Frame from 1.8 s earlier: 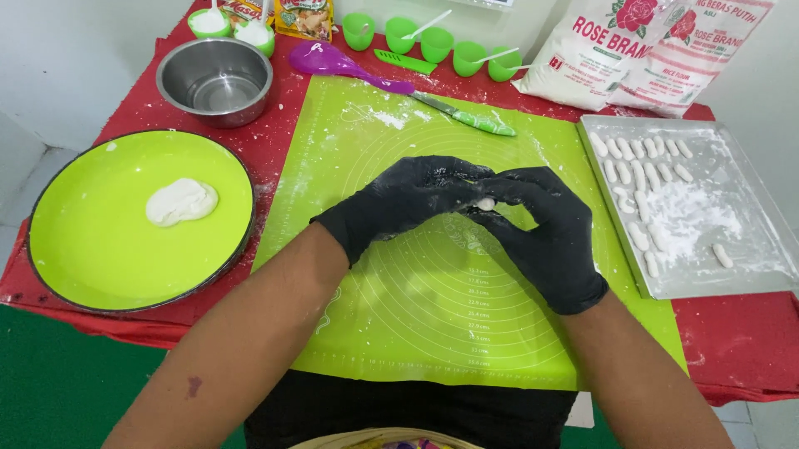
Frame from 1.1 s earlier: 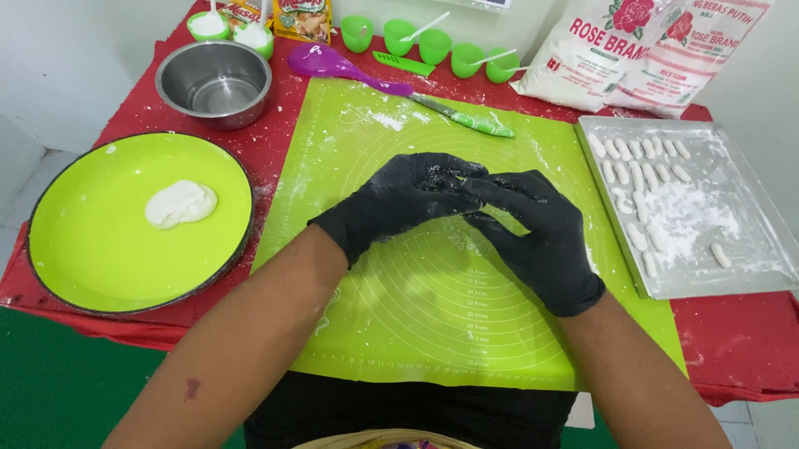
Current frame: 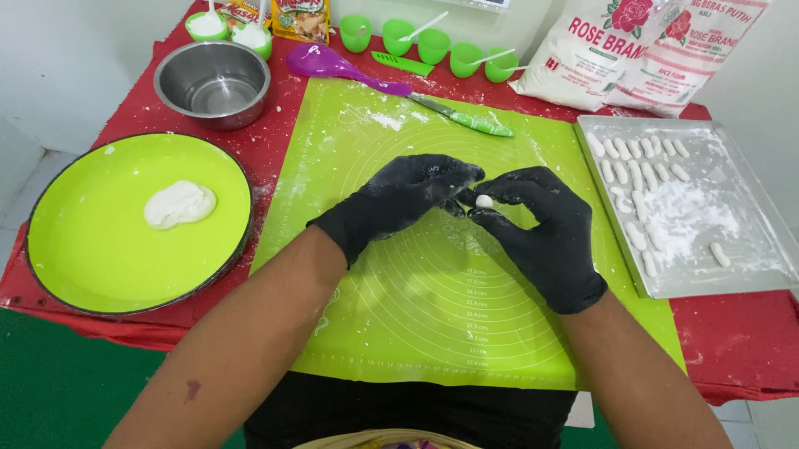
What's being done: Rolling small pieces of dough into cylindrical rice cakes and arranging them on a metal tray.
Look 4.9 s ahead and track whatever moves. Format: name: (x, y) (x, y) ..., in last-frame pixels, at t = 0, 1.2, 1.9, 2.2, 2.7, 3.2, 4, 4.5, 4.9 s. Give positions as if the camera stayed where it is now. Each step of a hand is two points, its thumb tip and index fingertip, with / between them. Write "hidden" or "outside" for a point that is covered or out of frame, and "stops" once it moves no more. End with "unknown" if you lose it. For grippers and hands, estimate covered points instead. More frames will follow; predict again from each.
small white dough piece: (483, 201) (483, 209) (495, 184) (484, 198) (473, 211) (474, 203) (471, 169) (470, 146) (240, 63)
left hand: (469, 177)/(479, 165) (481, 217)/(488, 178) (457, 155)/(464, 146) (447, 146)/(451, 137) (439, 142)/(448, 135) (440, 143)/(449, 135) (434, 187)/(435, 161) (449, 195)/(443, 156) (448, 201)/(439, 163)
right hand: (473, 207)/(482, 191) (466, 213)/(483, 193) (497, 189)/(486, 176) (478, 208)/(479, 184) (459, 219)/(463, 201) (464, 211)/(463, 190) (492, 254)/(465, 230) (459, 156)/(458, 128) (243, 72)/(228, 57)

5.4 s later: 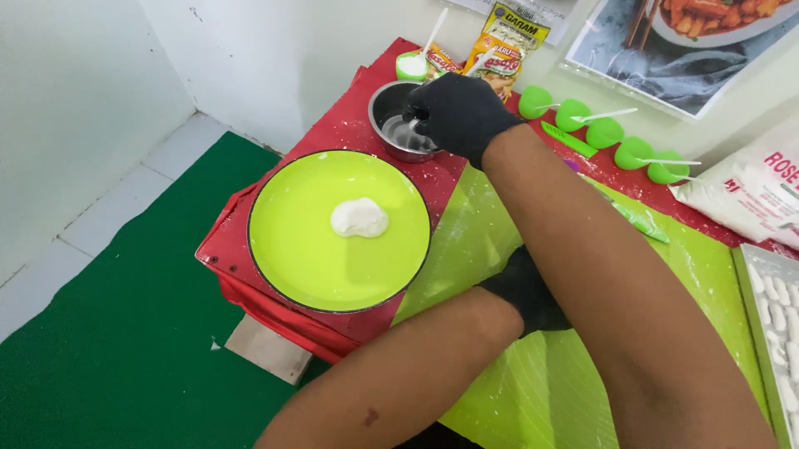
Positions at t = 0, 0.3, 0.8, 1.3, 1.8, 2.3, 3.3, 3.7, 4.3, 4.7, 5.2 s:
small white dough piece: (413, 123) (413, 129) (440, 103) (604, 194) (632, 272) hidden hidden (647, 281) (659, 295) (652, 296) (652, 300)
left hand: (594, 287)/(589, 246) (599, 293)/(594, 252) (594, 292)/(587, 251) (593, 276)/(594, 239) (608, 265)/(614, 244) (630, 283)/(625, 241) (629, 274)/(634, 241) (628, 274)/(636, 243) (627, 245)/(624, 231) (613, 228)/(611, 220) (601, 209)/(603, 202)
right hand: (419, 123)/(411, 114) (421, 126)/(410, 113) (442, 105)/(436, 93) (617, 195)/(602, 184) (623, 283)/(635, 261) (634, 289)/(644, 271) (641, 281)/(651, 262) (637, 285)/(655, 268) (634, 296)/(653, 280) (638, 305)/(646, 282) (636, 315)/(649, 290)

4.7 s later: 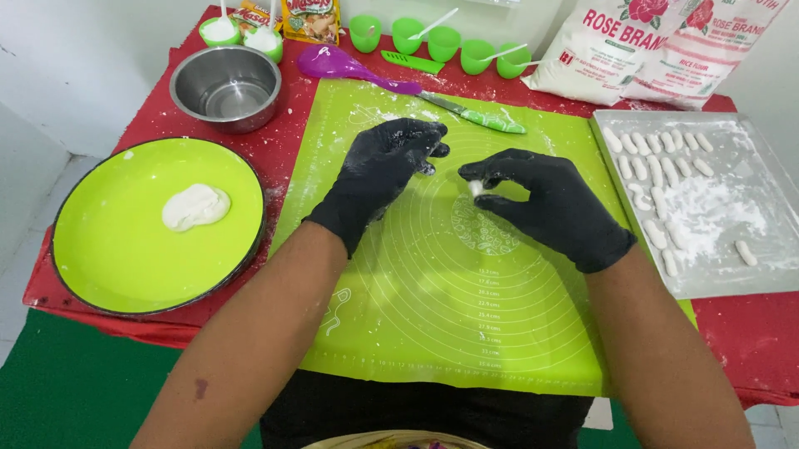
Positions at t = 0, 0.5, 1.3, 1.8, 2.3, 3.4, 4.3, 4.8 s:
small white dough piece: (476, 187) (480, 191) (465, 213) (475, 224) (487, 236) hidden hidden (413, 194)
left hand: (442, 135)/(443, 128) (425, 119)/(429, 113) (430, 134)/(430, 126) (427, 186)/(423, 144) (424, 184)/(419, 140) (360, 92)/(360, 58) (381, 104)/(375, 71) (357, 95)/(357, 54)
right hand: (469, 200)/(467, 176) (473, 210)/(476, 183) (482, 183)/(472, 179) (495, 269)/(463, 232) (503, 281)/(491, 228) (414, 210)/(398, 160) (434, 253)/(421, 189) (361, 128)/(348, 95)

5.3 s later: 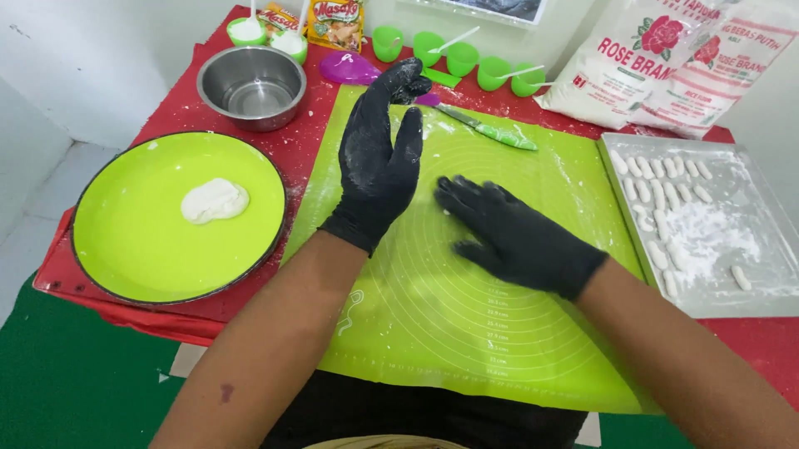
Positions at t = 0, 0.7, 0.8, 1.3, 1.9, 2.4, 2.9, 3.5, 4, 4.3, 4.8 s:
small white dough piece: (447, 211) (475, 231) (470, 226) (484, 235) (469, 228) (488, 235) (483, 237) (496, 246) stops
left hand: (409, 111)/(410, 70) (415, 117)/(419, 74) (416, 115)/(417, 74) (418, 117)/(419, 77) (417, 117)/(418, 77) (419, 118)/(422, 79) (419, 118)/(420, 79) (419, 118)/(424, 82) (425, 118)/(432, 87) (421, 122)/(432, 89) (425, 125)/(434, 90)
right hand: (454, 249)/(437, 191) (489, 286)/(474, 224) (481, 275)/(468, 213) (516, 296)/(503, 239) (472, 263)/(457, 200) (512, 293)/(500, 228) (503, 286)/(487, 226) (523, 294)/(505, 239) (514, 301)/(497, 241) (535, 256)/(515, 217) (523, 258)/(499, 225)

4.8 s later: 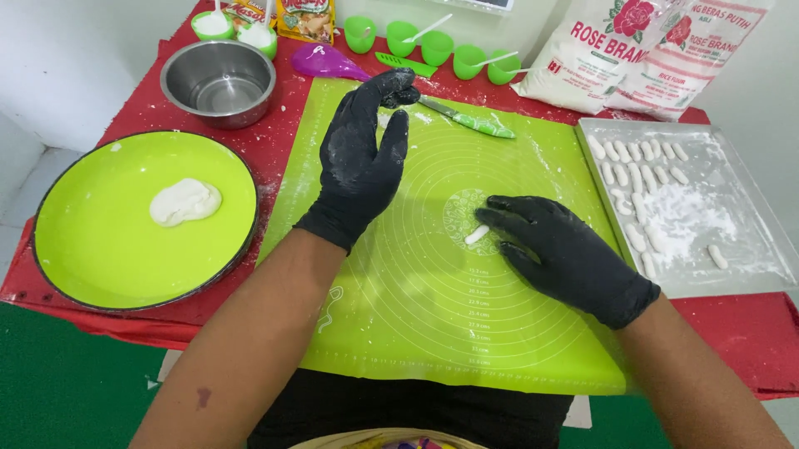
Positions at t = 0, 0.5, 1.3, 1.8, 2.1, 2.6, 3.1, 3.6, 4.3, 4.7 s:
green-handled knife: (464, 118) (464, 118) (548, 235) (537, 263) (531, 264) (530, 264) (524, 261) (543, 251) (519, 206) (537, 194)
left hand: (396, 115)/(403, 79) (431, 180)/(427, 142) (431, 207)/(432, 159) (434, 203)/(433, 156) (434, 203)/(433, 156) (434, 203)/(432, 157) (434, 203)/(433, 157) (435, 202)/(434, 156) (464, 180)/(471, 157) (452, 158)/(452, 146)
right hand: (502, 246)/(477, 214) (488, 150)/(486, 111) (554, 252)/(553, 230) (546, 286)/(545, 250) (544, 290)/(541, 255) (542, 288)/(539, 256) (542, 290)/(532, 259) (559, 274)/(553, 238) (537, 214)/(523, 199) (556, 206)/(544, 182)

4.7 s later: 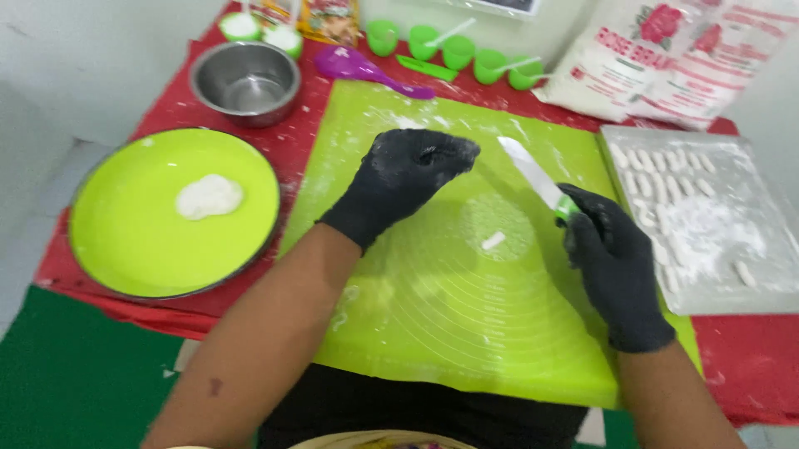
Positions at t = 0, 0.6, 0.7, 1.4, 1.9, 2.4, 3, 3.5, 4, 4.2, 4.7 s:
green-handled knife: (557, 200) (559, 202) (562, 200) (538, 284) (529, 287) (529, 287) (493, 287) (501, 259) (514, 155) (500, 116) (482, 115)
small dough offcut: hidden hidden hidden hidden hidden (486, 247) (427, 236) hidden hidden hidden (211, 221)
left hand: (470, 161)/(470, 149) (233, 185)/(226, 161) (238, 185)/(232, 174) (420, 268)/(417, 207) (421, 269)/(416, 207) (421, 269)/(416, 208) (425, 254)/(424, 229) (373, 225)/(378, 206) (202, 211)/(209, 185) (204, 187)/(191, 167) (429, 259)/(438, 215)
right hand: (575, 213)/(563, 189) (580, 217)/(569, 194) (581, 218)/(572, 195) (558, 317)/(547, 274) (548, 322)/(538, 281) (551, 319)/(535, 280) (514, 303)/(498, 268) (520, 279)/(508, 242) (534, 166)/(520, 138) (519, 121)/(509, 105) (490, 123)/(486, 101)

